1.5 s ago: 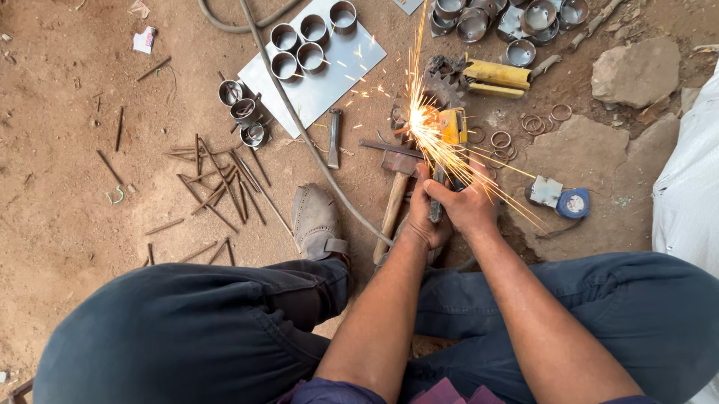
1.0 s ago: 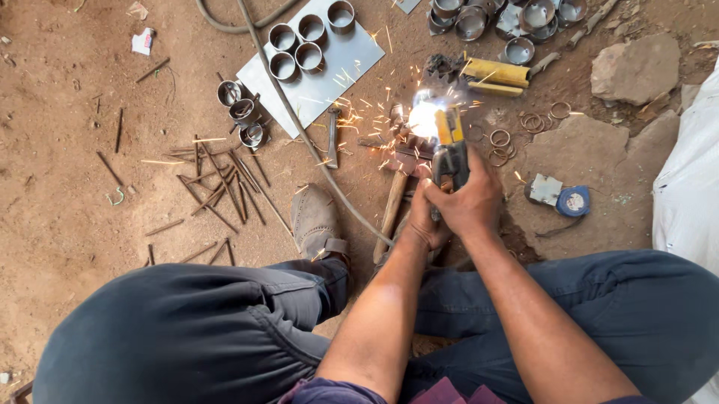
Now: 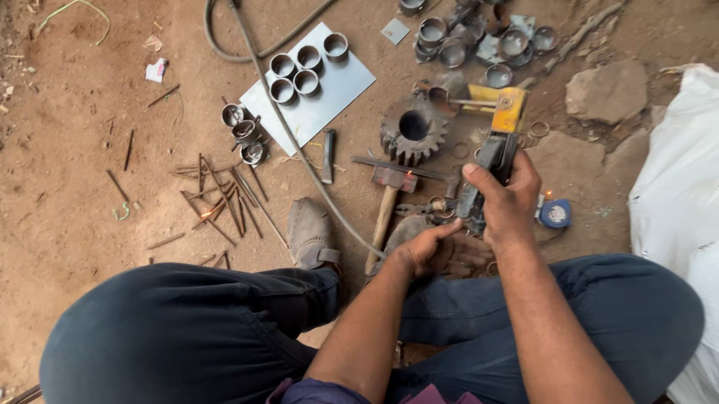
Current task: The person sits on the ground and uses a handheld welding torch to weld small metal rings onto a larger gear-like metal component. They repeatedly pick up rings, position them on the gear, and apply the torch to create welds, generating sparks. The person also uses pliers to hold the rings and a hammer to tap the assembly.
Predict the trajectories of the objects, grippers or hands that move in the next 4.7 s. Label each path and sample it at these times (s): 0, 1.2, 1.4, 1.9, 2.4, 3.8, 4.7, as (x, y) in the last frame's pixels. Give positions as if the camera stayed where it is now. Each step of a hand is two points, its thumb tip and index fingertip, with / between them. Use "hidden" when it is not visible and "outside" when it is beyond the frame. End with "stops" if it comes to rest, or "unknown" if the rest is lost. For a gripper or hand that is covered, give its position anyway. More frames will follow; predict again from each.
yellow and black welding electrode holder: (494, 151) (525, 145) (533, 142) (537, 144) (549, 140) (506, 144) (457, 177)
metal cup with cross rod: (447, 95) (465, 82) (468, 80) (461, 77) (475, 64) (437, 77) (401, 119)
black-handled pliers: (425, 210) (425, 210) (425, 210) (426, 212) (419, 194) (316, 198) (357, 166)
left hand: (462, 217)/(489, 249) (394, 210)/(399, 201) (463, 223)/(475, 207) (474, 212)/(480, 204) (417, 201)/(418, 187) (290, 218)/(301, 211) (339, 205)/(339, 209)
right hand: (470, 167)/(485, 155) (498, 153)/(517, 141) (505, 161)/(519, 145) (514, 166)/(521, 142) (524, 161)/(530, 132) (498, 156)/(489, 132) (470, 177)/(441, 168)

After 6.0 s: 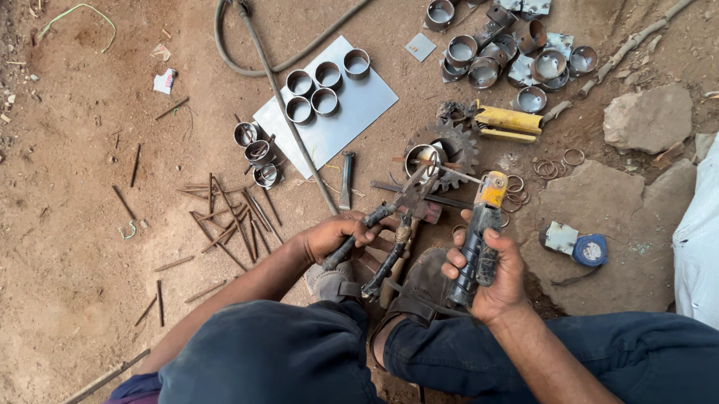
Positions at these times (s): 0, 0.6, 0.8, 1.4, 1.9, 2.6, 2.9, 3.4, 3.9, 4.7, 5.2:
yellow and black welding electrode holder: (482, 228) (476, 231) (476, 231) (475, 233) (497, 214) (479, 214) (476, 214) (475, 216) (494, 210) (476, 214) (479, 214)
black-handled pliers: (393, 219) (399, 218) (400, 219) (408, 220) (399, 222) (404, 218) stops
left hand: (368, 234)/(384, 235) (376, 234)/(388, 236) (381, 235)/(398, 232) (393, 224)/(402, 242) (394, 225)/(401, 252) (407, 244)/(390, 240) stops
right hand: (491, 235)/(465, 215) (480, 238)/(460, 218) (481, 237)/(461, 218) (481, 234)/(462, 221) (490, 223)/(483, 204) (449, 237)/(477, 208) (446, 239)/(473, 210) (444, 240)/(472, 209) (464, 230)/(486, 215) (448, 238)/(473, 211) (449, 238)/(475, 212)

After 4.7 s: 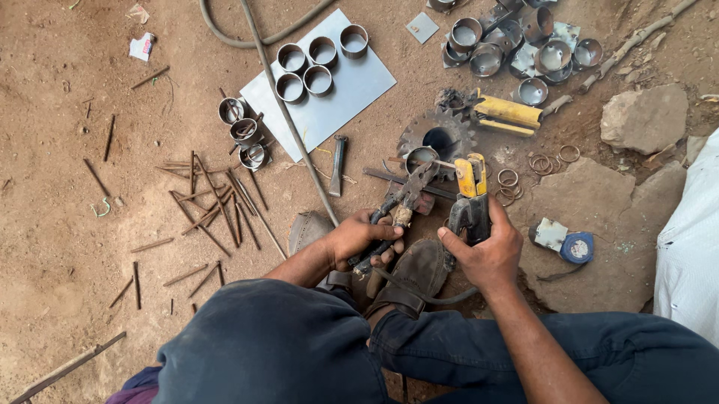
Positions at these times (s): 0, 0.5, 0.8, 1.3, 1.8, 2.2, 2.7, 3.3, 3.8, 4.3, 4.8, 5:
yellow and black welding electrode holder: (472, 205) (475, 205) (475, 205) (472, 204) (501, 202) (499, 199) (512, 199) (581, 205) (572, 209) stops
metal cup with cross rod: (422, 163) (421, 162) (422, 161) (421, 161) (421, 162) (422, 161) (431, 160) (455, 147) (456, 155) (453, 148) (459, 164) (454, 161)
black-handled pliers: (399, 205) (398, 204) (398, 203) (396, 205) (394, 206) (396, 205) (400, 207) (384, 219) (387, 227) (387, 221) (386, 217) (388, 209)
left hand: (399, 231)/(386, 232) (399, 231)/(384, 230) (399, 230)/(385, 232) (396, 231)/(397, 230) (397, 231)/(382, 228) (398, 230)/(380, 230) (395, 233)/(376, 230) (356, 271)/(325, 250) (357, 280)/(333, 266) (360, 275)/(329, 262) (364, 267)/(340, 264) (370, 254)/(348, 251)
right hand: (442, 229)/(468, 202) (443, 229)/(471, 202) (442, 229)/(471, 200) (446, 234)/(468, 201) (467, 220)/(491, 202) (462, 219)/(492, 196) (473, 215)/(505, 194) (542, 214)/(567, 206) (536, 217)/(564, 202) stops

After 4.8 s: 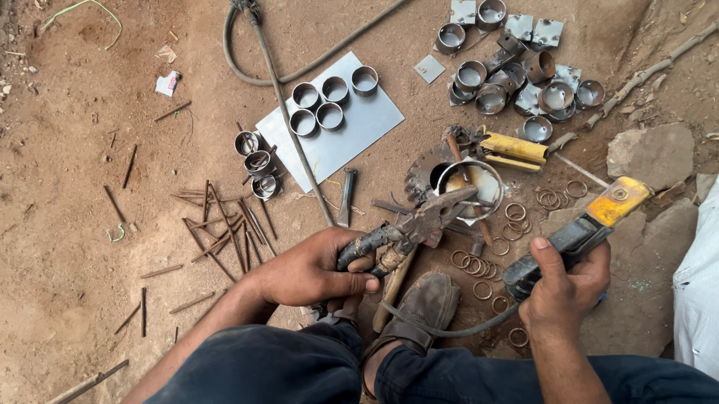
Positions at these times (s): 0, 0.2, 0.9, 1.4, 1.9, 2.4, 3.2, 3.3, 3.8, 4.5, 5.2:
yellow and black welding electrode holder: (577, 236) (578, 237) (566, 233) (559, 232) (560, 230) (562, 231) (555, 228) (556, 229) (557, 231) (557, 228) (550, 226)
metal cup with cross rod: (469, 189) (464, 186) (449, 180) (451, 179) (453, 179) (456, 177) (458, 176) (458, 176) (459, 177) (451, 177) (443, 184)
black-handled pliers: (398, 238) (400, 231) (414, 217) (420, 218) (424, 223) (421, 226) (413, 159) (412, 149) (430, 136) (422, 174) (410, 182)
left hand: (375, 285)/(352, 281) (380, 274)/(359, 270) (407, 247)/(397, 243) (414, 246)/(407, 240) (405, 266)/(414, 247) (387, 271)/(405, 255) (372, 171)/(384, 174) (379, 161)/(396, 164) (385, 137)/(421, 147) (384, 177)/(383, 166) (375, 192)/(388, 180)
right hand: (540, 242)/(568, 231) (539, 244)/(567, 231) (526, 239)/(559, 225) (521, 239)/(549, 228) (521, 238)/(548, 228) (522, 239)/(550, 227) (518, 237)/(545, 226) (517, 238)/(545, 227) (519, 240)/(544, 229) (519, 237)/(544, 226) (514, 236)/(540, 223)

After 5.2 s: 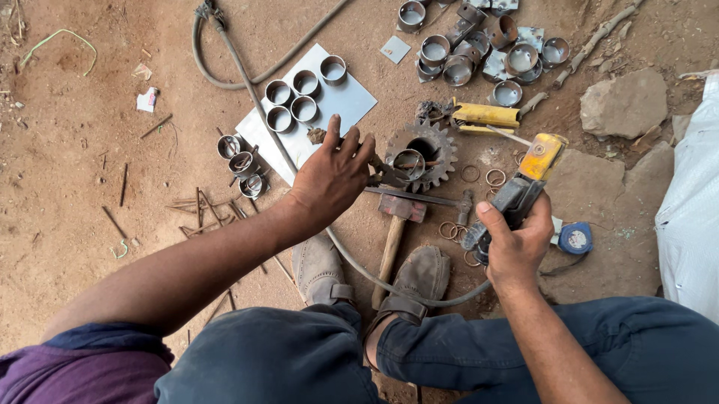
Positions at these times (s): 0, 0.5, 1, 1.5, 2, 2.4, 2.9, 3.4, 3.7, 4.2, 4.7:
yellow and black welding electrode holder: (518, 191) (520, 191) (520, 192) (520, 195) (495, 204) (494, 203) (489, 208) (488, 212) (488, 209) (486, 211) (482, 212)
black-handled pliers: (374, 168) (362, 168) (339, 181) (350, 209) (354, 216) (359, 218) (350, 241) stops
left hand: (345, 184)/(357, 169) (338, 187)/(336, 176) (296, 197)/(320, 188) (328, 242)/(348, 226) (340, 260)/(355, 239) (344, 258)/(358, 243) (335, 268)/(340, 246) (392, 176)/(391, 154) (391, 174)/(392, 166) (391, 173)/(391, 163) (388, 170)/(383, 170)
right hand: (484, 206)/(509, 189) (486, 207)/(512, 188) (484, 208)/(511, 190) (485, 208)/(511, 192) (462, 219)/(484, 206) (460, 219)/(483, 205) (460, 222)/(479, 212) (458, 224)/(478, 213) (459, 224)/(478, 213) (456, 225)/(476, 216) (453, 228)/(474, 219)

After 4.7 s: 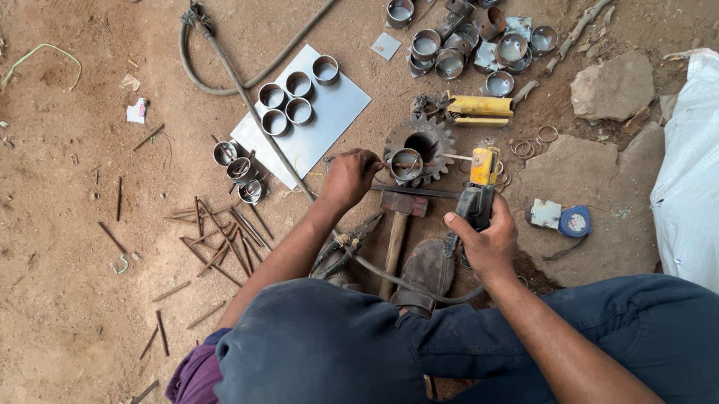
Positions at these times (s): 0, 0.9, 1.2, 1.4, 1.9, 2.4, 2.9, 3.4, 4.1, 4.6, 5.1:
yellow and black welding electrode holder: (476, 199) (472, 200) (468, 197) (459, 197) (459, 200) (457, 201) (450, 200) (460, 197) (451, 201) (465, 194) (452, 196)
left hand: (381, 165)/(376, 165) (381, 168)/(374, 167) (378, 168)/(374, 167) (374, 166)/(370, 167) (373, 167)/(368, 167) (376, 165)/(371, 165) (372, 166)/(368, 167) (372, 167)/(368, 167) (365, 172)/(363, 166) (371, 163)/(367, 162) (375, 164)/(372, 163)
right hand: (449, 216)/(469, 206) (445, 216)/(464, 208) (441, 212)/(458, 205) (433, 211)/(449, 204) (431, 208)/(446, 206) (431, 211)/(446, 207) (426, 213)/(439, 208) (433, 207)/(450, 204) (428, 214)/(444, 196) (438, 208)/(459, 194) (426, 212)/(443, 200)

